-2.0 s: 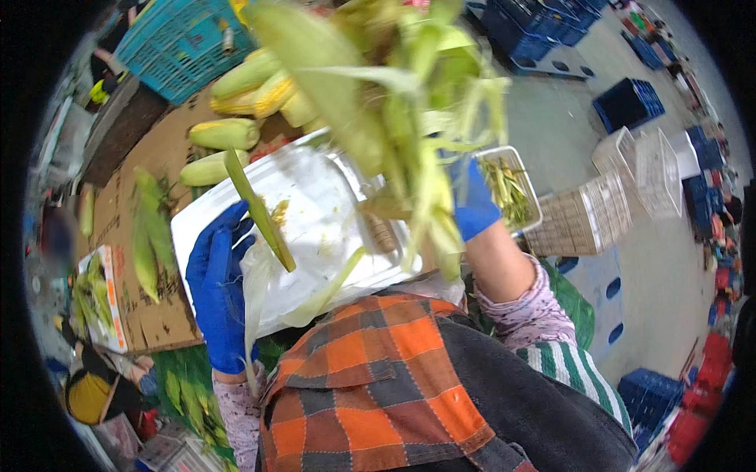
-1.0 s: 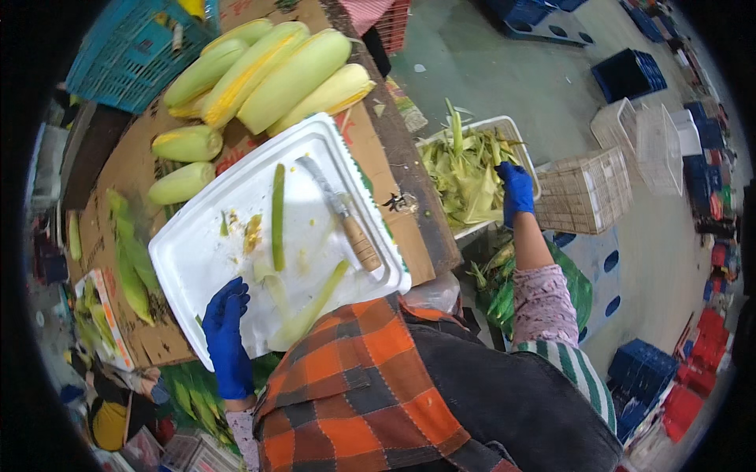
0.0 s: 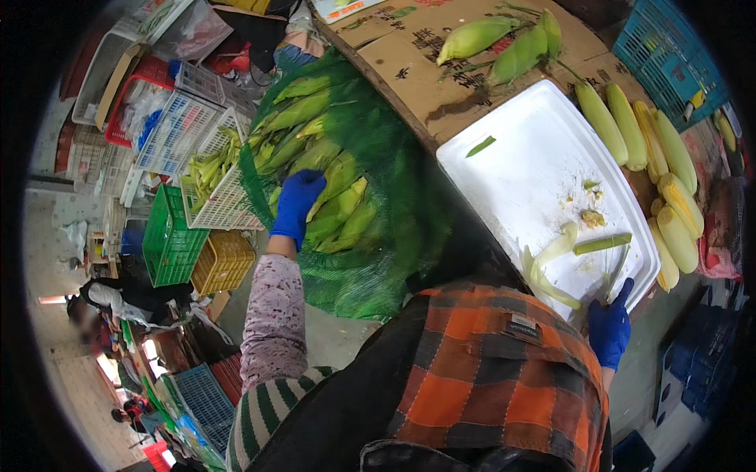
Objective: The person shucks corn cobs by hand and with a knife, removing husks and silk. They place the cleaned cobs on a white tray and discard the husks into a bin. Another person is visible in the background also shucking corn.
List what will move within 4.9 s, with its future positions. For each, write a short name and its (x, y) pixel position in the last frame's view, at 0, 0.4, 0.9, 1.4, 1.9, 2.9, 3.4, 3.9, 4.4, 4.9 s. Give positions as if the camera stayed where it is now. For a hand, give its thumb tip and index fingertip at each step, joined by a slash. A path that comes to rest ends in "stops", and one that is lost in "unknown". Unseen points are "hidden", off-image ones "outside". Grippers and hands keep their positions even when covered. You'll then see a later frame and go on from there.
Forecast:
wooden-handled knife: (614, 283) (629, 297) (633, 298) (617, 292) (598, 262) (572, 218) (573, 221) (572, 215) (568, 209) (583, 226)
large ear of corn: hidden hidden (327, 151) (344, 112) (558, 190) (551, 192) (554, 191) (549, 168) (542, 160) (548, 134)
thin green ear of corn: hidden hidden hidden hidden (481, 229) (478, 236) (482, 230) (486, 187) (477, 164) (451, 148)
left hand: (325, 181)/(321, 172) (339, 166)/(324, 144) (336, 165)/(315, 148) (369, 137)/(347, 107) (554, 216)/(552, 180) (554, 221)/(548, 186) (555, 216)/(548, 178) (555, 204)/(544, 160) (542, 190)/(540, 154) (553, 175)/(557, 123)
right hand: (598, 303)/(630, 278) (623, 310)/(628, 298) (628, 301)/(620, 292) (626, 280)/(612, 271) (581, 280)/(584, 275) (561, 237)/(567, 232) (561, 242)/(567, 232) (560, 239)/(566, 231) (558, 228)/(560, 222) (571, 243)/(577, 238)

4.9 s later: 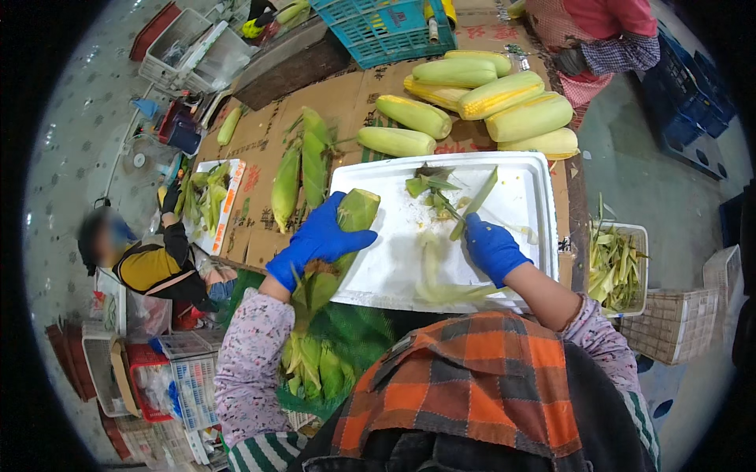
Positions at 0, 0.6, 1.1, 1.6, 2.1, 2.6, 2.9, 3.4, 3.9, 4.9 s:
wooden-handled knife: (458, 217) (445, 218) (472, 211) (466, 239) (462, 236) (455, 229) (456, 233) (445, 224) (451, 228) (444, 224)
large ear of corn: (351, 218) (413, 238) (407, 218) (417, 237) (420, 243) (424, 235) (425, 236) (413, 231) (417, 221) (414, 221)
thin green ear of corn: (313, 295) (369, 179) (400, 187) (424, 194) stops
left hand: (376, 239)/(354, 199) (405, 267)/(436, 244) (416, 260)/(383, 220) (431, 259)/(403, 227) (438, 263)/(407, 234) (435, 257)/(406, 234) (437, 258)/(413, 234) (430, 250)/(391, 208) (426, 247)/(399, 218) (424, 248)/(398, 218)
right hand: (465, 238)/(468, 227) (429, 214)/(415, 218) (462, 237)/(464, 237) (474, 263)/(475, 255) (471, 258)/(472, 249) (461, 253)/(464, 237) (460, 252)/(462, 238) (452, 244)/(453, 234) (461, 252)/(459, 243) (451, 239)/(455, 231)

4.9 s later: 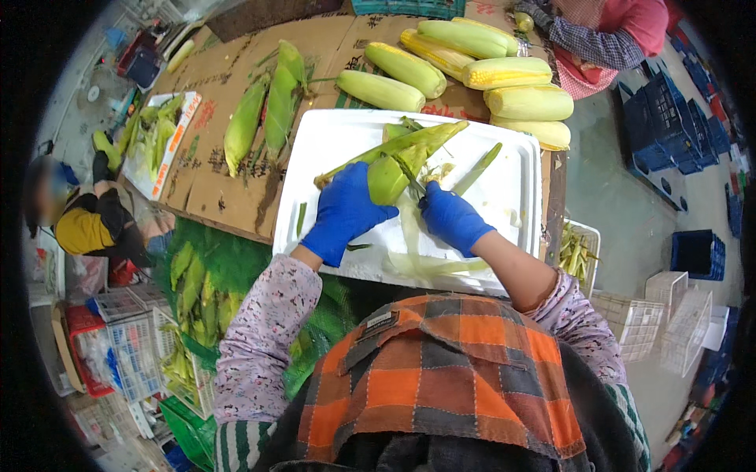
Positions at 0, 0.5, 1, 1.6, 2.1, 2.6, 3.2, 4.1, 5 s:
wooden-handled knife: (417, 189) (434, 183) (459, 200) (469, 198) (479, 188) (479, 190) (456, 202) (510, 238) (510, 238)
large ear of corn: (386, 181) (381, 189) (385, 199) (352, 191) (419, 207) (413, 182) (396, 192) (421, 186) (421, 189)
left hand: (393, 211)/(368, 174) (401, 215)/(363, 168) (411, 240)/(379, 183) (391, 229)/(343, 155) (438, 248)/(403, 171) (400, 233)/(388, 184) (403, 218)/(396, 194) (400, 224)/(385, 189) (403, 230)/(404, 198)
right hand: (423, 205)/(427, 198) (429, 206)/(437, 193) (431, 223)/(434, 211) (457, 220)/(462, 213) (441, 177)/(415, 191) (430, 198)/(427, 174) (422, 208)/(419, 184) (443, 185)/(426, 172) (420, 214)/(428, 170)

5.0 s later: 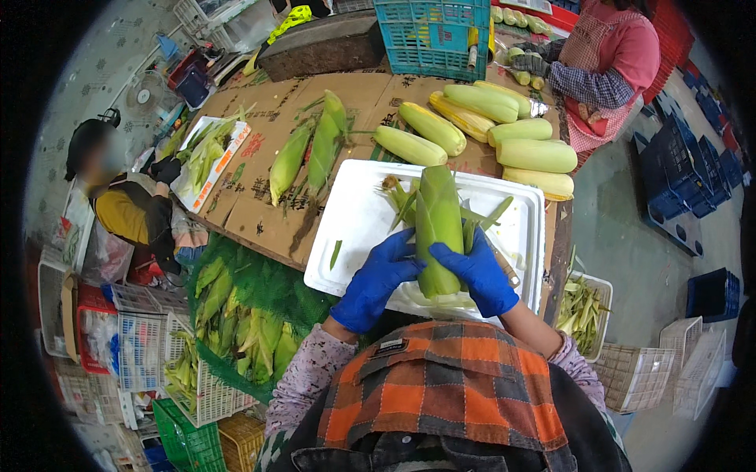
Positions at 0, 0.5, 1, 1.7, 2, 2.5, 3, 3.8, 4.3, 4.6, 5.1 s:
large ear of corn: (438, 231) (432, 244) (461, 236) (448, 229) (446, 234) (450, 233) (470, 239) (471, 242) (463, 249) (455, 252) (475, 246)
narrow green husk leaf: hidden hidden hidden hidden hidden (413, 222) (443, 221) (387, 233) stops
long green husk leaf: hidden hidden hidden hidden hidden hidden hidden hidden (435, 243) (436, 228) (382, 207)
left hand: (421, 264)/(424, 239) (413, 253)/(414, 235) (424, 244)/(402, 214) (445, 269)/(432, 233) (431, 277)/(431, 241) (409, 263)/(413, 233) (442, 270)/(441, 258) (447, 277)/(441, 243) (434, 278)/(443, 255) (419, 259)/(427, 238) (423, 255)/(423, 218)
right hand: (435, 250)/(447, 217) (436, 254)/(438, 226) (482, 216)/(449, 216) (454, 225)/(453, 210) (439, 239)/(453, 214) (473, 223)/(452, 216) (494, 213)/(465, 206) (496, 204)/(465, 201) (485, 208)/(459, 204) (480, 212)/(458, 209) (498, 209)/(478, 205)

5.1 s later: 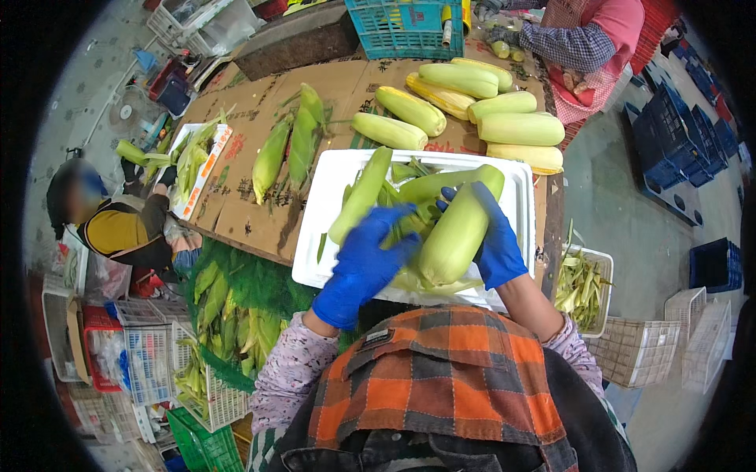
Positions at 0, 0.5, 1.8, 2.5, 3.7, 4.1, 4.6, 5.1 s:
large ear of corn: (461, 228) (456, 229) (435, 227) (439, 230) (414, 239) (418, 237) (419, 221) (435, 237)
long green husk leaf: (361, 195) (338, 188) stops
left hand: (407, 241)/(403, 203) (452, 273)/(447, 227) (411, 243)/(420, 222) (401, 227)/(424, 229) (399, 257)/(400, 206) (392, 242)/(392, 201) (419, 233)/(405, 192) (389, 227)/(392, 200)
right hand: (481, 187)/(461, 184) (452, 201)/(447, 185) (418, 284)/(422, 263) (420, 281)/(424, 271) (420, 271)/(429, 212) (420, 271)/(425, 227) (421, 243)/(438, 205) (451, 216)/(427, 218)

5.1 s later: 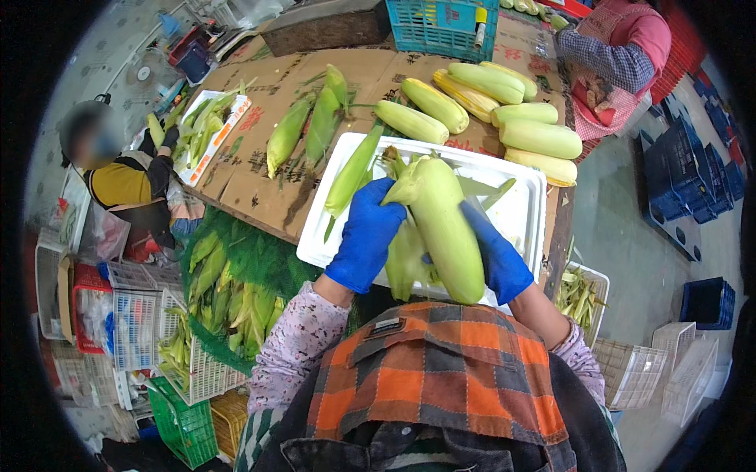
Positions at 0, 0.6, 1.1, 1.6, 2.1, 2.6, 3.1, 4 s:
wooden-handled knife: hidden hidden (486, 225) (498, 250) (467, 251) (459, 252) (461, 237) (483, 253)
large ear of corn: (446, 230) (470, 247) (409, 224) (422, 223) (432, 233) (432, 241) (438, 241) (310, 199)
pale curled husk leaf: (402, 191) (339, 158) (390, 179) stops
left hand: (402, 215)/(407, 189) (330, 168)/(331, 156) (428, 221)/(421, 193) (432, 246)/(414, 209) (444, 260)/(426, 220) (442, 265)/(422, 226) (446, 262)/(426, 224) (360, 225)/(290, 145)
right hand: (465, 210)/(440, 210) (488, 253)/(449, 240) (475, 237)/(487, 230) (489, 252)/(486, 235) (471, 271)/(478, 261) (467, 268)/(472, 263) (461, 252)/(464, 248) (478, 246)/(489, 236)

